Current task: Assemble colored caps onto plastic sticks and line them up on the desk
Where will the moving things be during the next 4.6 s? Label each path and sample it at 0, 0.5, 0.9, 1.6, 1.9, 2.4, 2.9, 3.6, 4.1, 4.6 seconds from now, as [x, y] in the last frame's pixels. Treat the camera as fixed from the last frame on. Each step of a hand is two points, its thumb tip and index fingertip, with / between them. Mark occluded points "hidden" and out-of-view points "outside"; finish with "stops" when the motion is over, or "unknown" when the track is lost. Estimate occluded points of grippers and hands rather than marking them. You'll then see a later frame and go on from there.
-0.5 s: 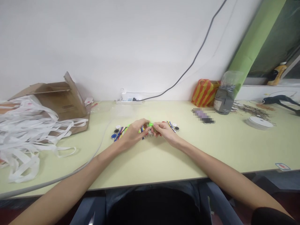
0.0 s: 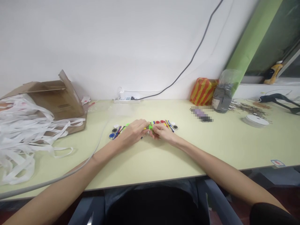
green plastic cap: [150, 126] [150, 127] [149, 120] [157, 112] stops
green plastic stick: hidden hidden [144, 117] [159, 112] stops
white plastic cap: [173, 123] [173, 123] [173, 123] [173, 123] [173, 123] [174, 122] [150, 126] stops
left hand: [149, 131]/[151, 129] [149, 132]/[150, 130] [146, 126]/[147, 123] [141, 122]/[148, 122] [142, 123]/[148, 122] [143, 123]/[149, 123] [152, 131]/[153, 125] [148, 128]/[150, 124] stops
right hand: [152, 126]/[152, 136] [150, 125]/[153, 135] [153, 118]/[153, 120] [158, 111]/[159, 111] [165, 116]/[165, 116] [175, 121]/[174, 122] [152, 128]/[152, 129] [170, 122]/[170, 124] stops

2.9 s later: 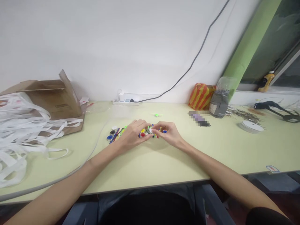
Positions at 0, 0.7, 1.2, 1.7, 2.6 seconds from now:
white plastic stick: [168, 129] [168, 129] [168, 129] [168, 129] [157, 134]
right hand: [152, 131]/[151, 132] [169, 125]/[169, 127] [168, 127]/[168, 128] [167, 127]/[167, 128] [158, 130]/[158, 132]

